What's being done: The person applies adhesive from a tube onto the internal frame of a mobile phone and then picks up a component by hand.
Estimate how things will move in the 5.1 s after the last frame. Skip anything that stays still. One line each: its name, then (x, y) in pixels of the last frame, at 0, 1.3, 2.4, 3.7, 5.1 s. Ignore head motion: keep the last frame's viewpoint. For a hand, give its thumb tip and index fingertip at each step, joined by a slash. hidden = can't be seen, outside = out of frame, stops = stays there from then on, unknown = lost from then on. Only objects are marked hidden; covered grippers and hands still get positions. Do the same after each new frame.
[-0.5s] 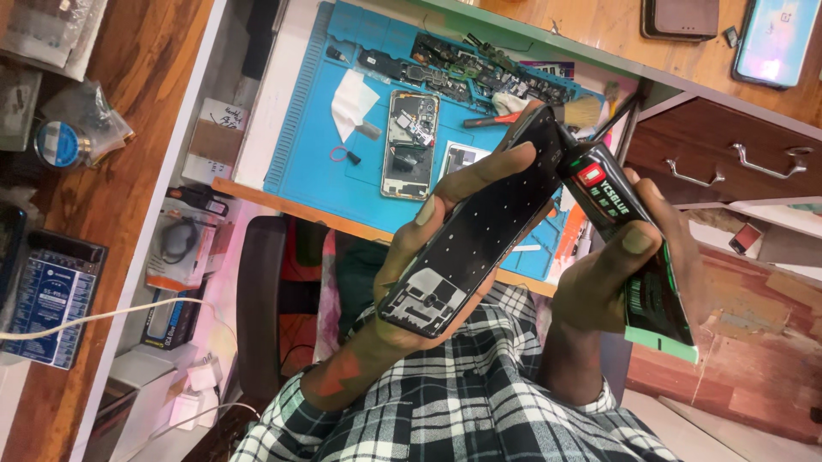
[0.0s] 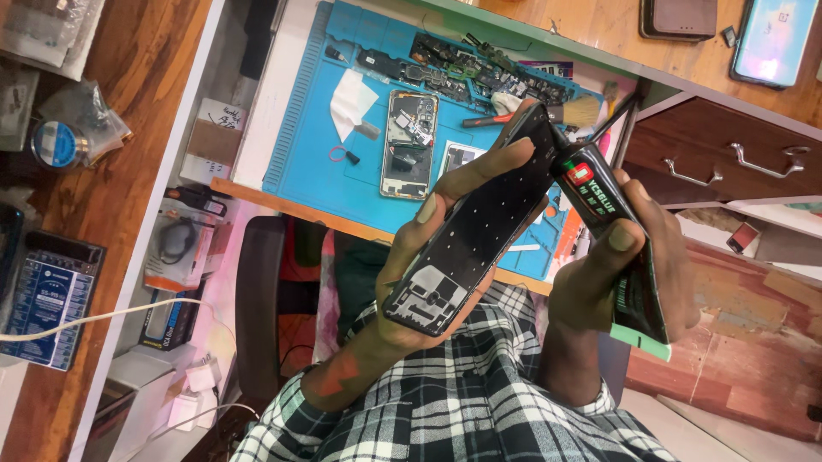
black phone frame: (473, 221) (471, 222) (470, 262) (263, 231) (390, 231)
black and green adhesive tube: (614, 234) (618, 241) (612, 143) (210, 186) (381, 162)
small black cap: (353, 158) (353, 158) (353, 158) (353, 158) (412, 152)
left hand: (427, 195)/(502, 162) (422, 195)/(497, 160) (411, 214)/(464, 159) (197, 220)/(200, 148) (352, 190)/(365, 125)
right hand: (635, 222)/(642, 184) (636, 234)/(645, 189) (637, 166)/(597, 183) (422, 189)/(421, 171) (426, 149)/(423, 126)

